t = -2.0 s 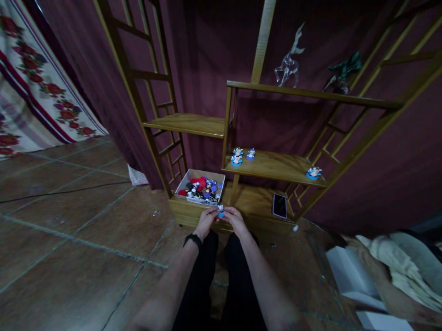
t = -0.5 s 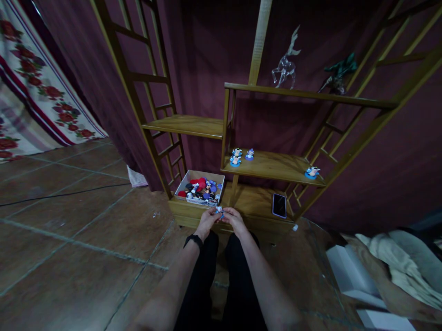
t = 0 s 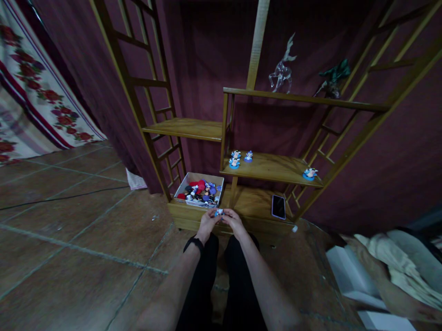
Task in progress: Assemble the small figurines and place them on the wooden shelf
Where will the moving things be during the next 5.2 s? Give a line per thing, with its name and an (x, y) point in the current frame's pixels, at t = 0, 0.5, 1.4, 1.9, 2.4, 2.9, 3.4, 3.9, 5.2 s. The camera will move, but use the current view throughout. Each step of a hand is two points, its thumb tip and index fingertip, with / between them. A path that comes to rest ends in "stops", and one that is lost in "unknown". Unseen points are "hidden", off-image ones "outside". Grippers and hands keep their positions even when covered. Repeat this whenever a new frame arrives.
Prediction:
small white figurine with blue base: (218, 212) (224, 212) (223, 213) (220, 213) (220, 212) (221, 213) (222, 216) (221, 213) (238, 207)
right hand: (222, 216)/(222, 213) (224, 215)/(225, 210) (225, 214)/(225, 212) (224, 214)/(224, 212) (222, 214)/(224, 212) (223, 214)/(224, 214) (224, 216)/(225, 215) (223, 214)/(223, 211) (237, 207)/(239, 203)

